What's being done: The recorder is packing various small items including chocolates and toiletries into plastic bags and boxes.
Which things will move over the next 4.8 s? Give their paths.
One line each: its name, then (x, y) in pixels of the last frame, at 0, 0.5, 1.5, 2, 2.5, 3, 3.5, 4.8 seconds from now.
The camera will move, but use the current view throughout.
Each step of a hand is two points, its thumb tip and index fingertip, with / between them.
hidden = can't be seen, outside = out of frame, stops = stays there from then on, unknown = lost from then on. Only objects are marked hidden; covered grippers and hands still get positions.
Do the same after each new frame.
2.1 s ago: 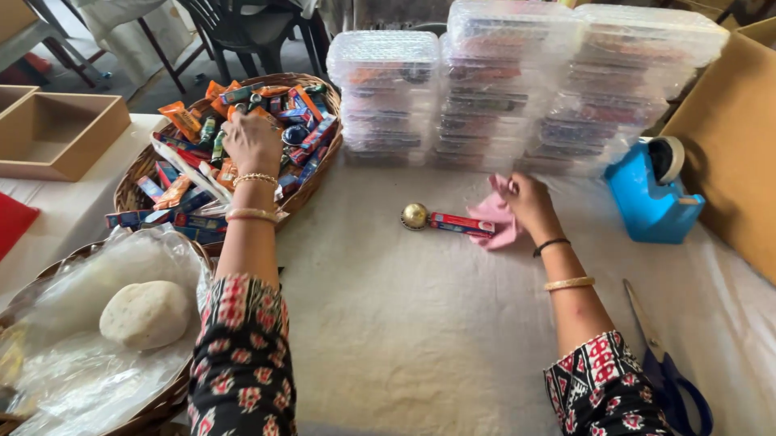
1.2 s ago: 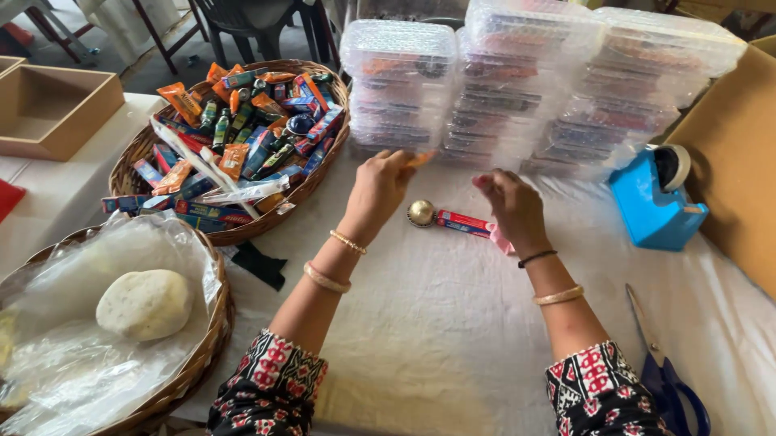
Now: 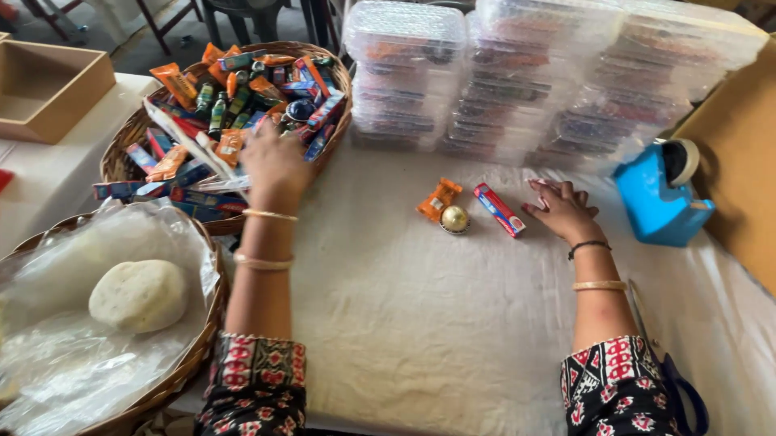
pink cloth: (541, 194) (538, 195) (537, 194) (538, 195) (538, 192) (518, 185) (468, 188) (504, 180)
small dark green bottle: hidden hidden hidden hidden (261, 95) (418, 183) (468, 204) (452, 200)
left hand: (294, 159)/(294, 151) (248, 128)/(250, 120) (278, 146)/(266, 138) (289, 145)/(268, 140) (267, 109)/(252, 101) (408, 149)/(425, 163) (477, 209)/(468, 210) (438, 218)/(446, 200)
right hand: (524, 208)/(533, 183) (532, 199)/(545, 185) (527, 196)/(542, 182) (526, 198)/(541, 184) (527, 196)/(542, 183) (523, 155)/(520, 148) (488, 174)/(470, 188) (498, 179)/(502, 187)

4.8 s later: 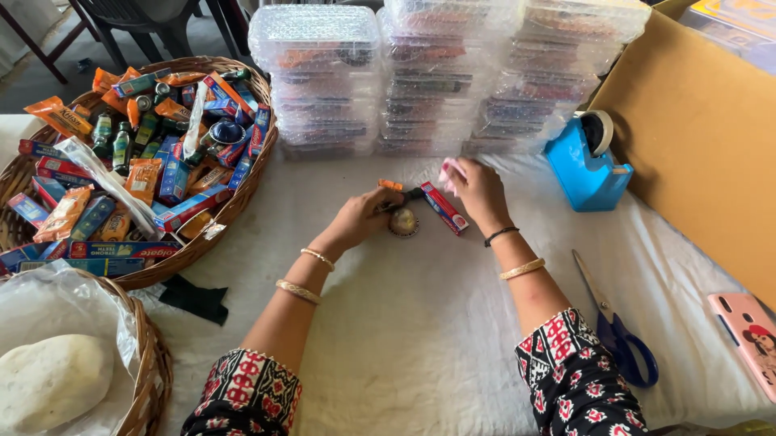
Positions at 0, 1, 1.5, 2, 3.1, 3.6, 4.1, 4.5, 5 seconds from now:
pink cloth: (450, 173) (431, 187) (463, 165) (474, 181) stops
small red and blue toothpaste box: (444, 207) (433, 205) stops
small dark green bottle: (401, 199) (394, 206) (389, 211) stops
clear plastic bag: hidden hidden hidden hidden hidden outside (207, 309) (373, 206) (374, 217)
smooth white stone: (51, 385) (51, 385) (51, 385) (51, 385) (56, 346) (35, 362) (48, 369) stops
left hand: (391, 217)/(396, 199) (380, 222)/(390, 195) (369, 189)/(354, 169) (319, 422)/(304, 366) outside outside (99, 316)/(85, 322) (339, 168)/(323, 174) (347, 195)/(342, 185)
right hand: (443, 171)/(448, 178) (425, 188)/(426, 178) (457, 179)/(463, 157) (455, 155)/(468, 140) (55, 397)/(24, 311) (42, 412)/(2, 344) (286, 189)/(188, 203) (420, 182)/(416, 172) (402, 204)/(411, 184)

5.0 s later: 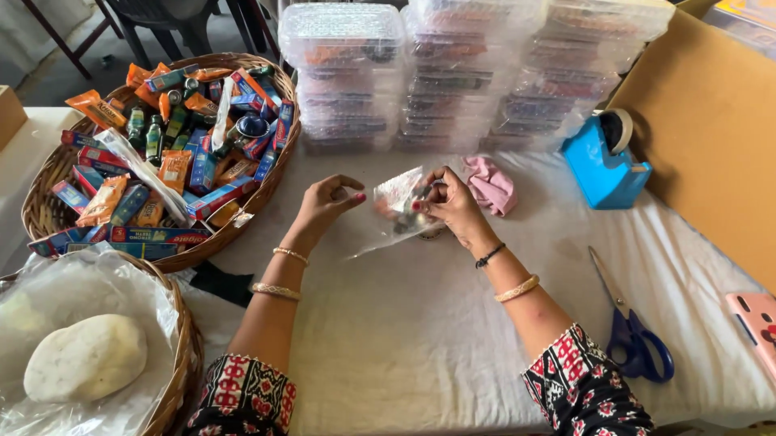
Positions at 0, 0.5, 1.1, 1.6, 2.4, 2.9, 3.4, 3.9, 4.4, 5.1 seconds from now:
small dark green bottle: (403, 212) (403, 212) (403, 212) (403, 212) (403, 212) (403, 212) (403, 212) (403, 212) (407, 213) (440, 217)
clear plastic bag: (388, 218) (383, 232) (379, 227) (376, 225) (370, 231) (362, 235) (360, 244) stops
left hand: (362, 197)/(357, 187) (373, 210)/(365, 202) (366, 198)/(354, 199) (367, 195)/(353, 200) (370, 196)/(363, 202) (358, 187)/(354, 199) (357, 204)/(357, 203) stops
right hand: (416, 206)/(425, 186) (402, 218)/(419, 191) (407, 209)/(416, 189) (411, 197)/(418, 194) (392, 242)/(390, 240) (403, 212)/(374, 204) (447, 196)/(452, 181) (417, 208)/(414, 185) (431, 212)/(417, 194) (465, 222)/(461, 210)

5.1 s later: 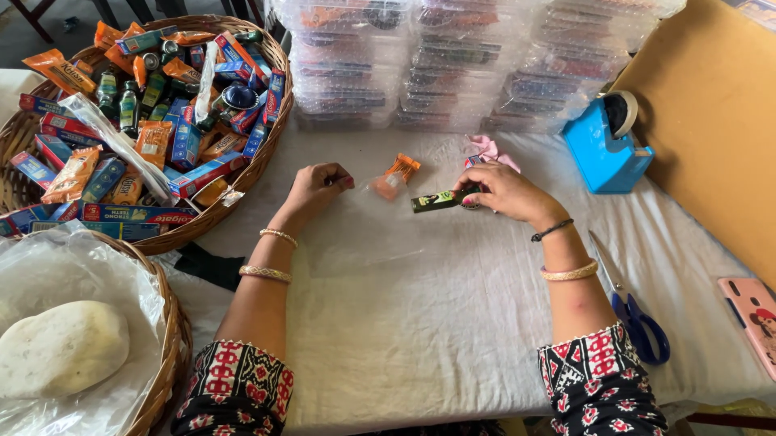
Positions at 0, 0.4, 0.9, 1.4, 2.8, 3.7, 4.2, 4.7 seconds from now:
small red and blue toothpaste box: (474, 162) (474, 162) (474, 162) (474, 162) (489, 182) (435, 188) (384, 205) (371, 206)
small dark green bottle: (441, 199) (436, 200) (422, 205) (366, 236) (347, 242) (346, 234) stops
left hand: (352, 183)/(348, 180) (352, 183)/(348, 180) (352, 182)/(347, 179) (351, 182)/(347, 178) (336, 178)/(329, 177) stops
right hand: (465, 204)/(460, 191) (459, 201)/(454, 190) (442, 205)/(438, 190) (411, 203)/(395, 209) (494, 183)/(495, 168) (456, 194)/(439, 178) (394, 217)/(389, 189) (411, 194)/(402, 194)

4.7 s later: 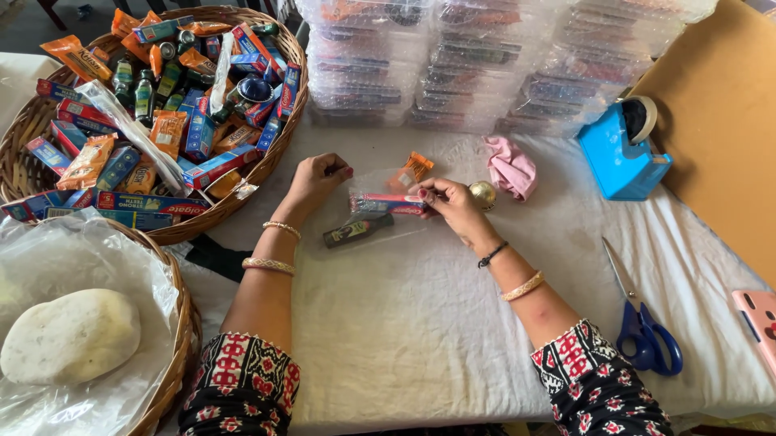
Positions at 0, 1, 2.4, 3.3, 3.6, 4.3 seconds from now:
small orange packet: (410, 172) (410, 172) (436, 188) (362, 193) (357, 197) (343, 197)
small red and blue toothpaste box: (389, 203) (354, 220) (349, 220) (352, 213) stops
right hand: (423, 193)/(413, 193) (394, 221)/(381, 205) (453, 178)/(443, 172) (405, 179)/(402, 161) (409, 169)/(404, 162) (473, 201)/(473, 179)

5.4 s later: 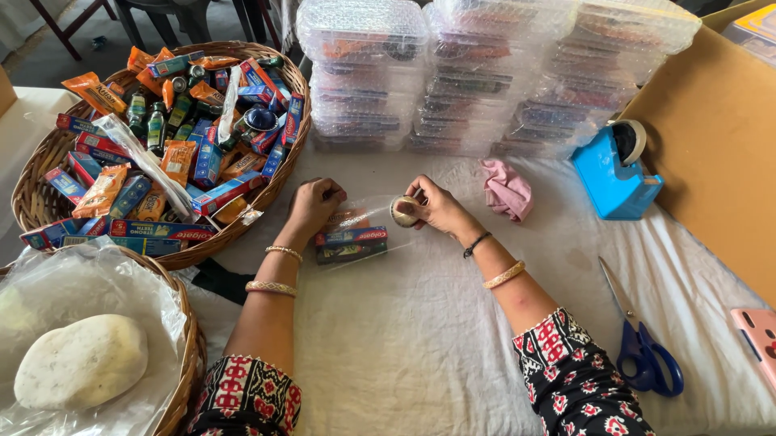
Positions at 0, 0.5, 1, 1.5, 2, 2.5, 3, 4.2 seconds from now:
small orange packet: (347, 220) (348, 218) (342, 218) (321, 222) stops
small round gold container: (406, 211) (388, 212) (370, 212) hidden hidden hidden hidden (372, 208)
clear plastic bag: (360, 231) (362, 230) (363, 229) (346, 225) stops
clear plastic box with yellow latch: hidden hidden hidden hidden outside outside outside (462, 206)
left hand: (345, 195)/(340, 193) (346, 194)/(341, 194) (346, 195)/(341, 194) (398, 222)/(392, 198) (398, 233)/(387, 200) (398, 232)/(392, 203) (398, 233)/(392, 206) (430, 210)/(418, 186)
right hand: (400, 202)/(408, 197) (398, 204)/(406, 189) (407, 192)/(402, 186) (395, 207)/(400, 183) (422, 184)/(431, 165) outside outside (514, 179)/(517, 178)

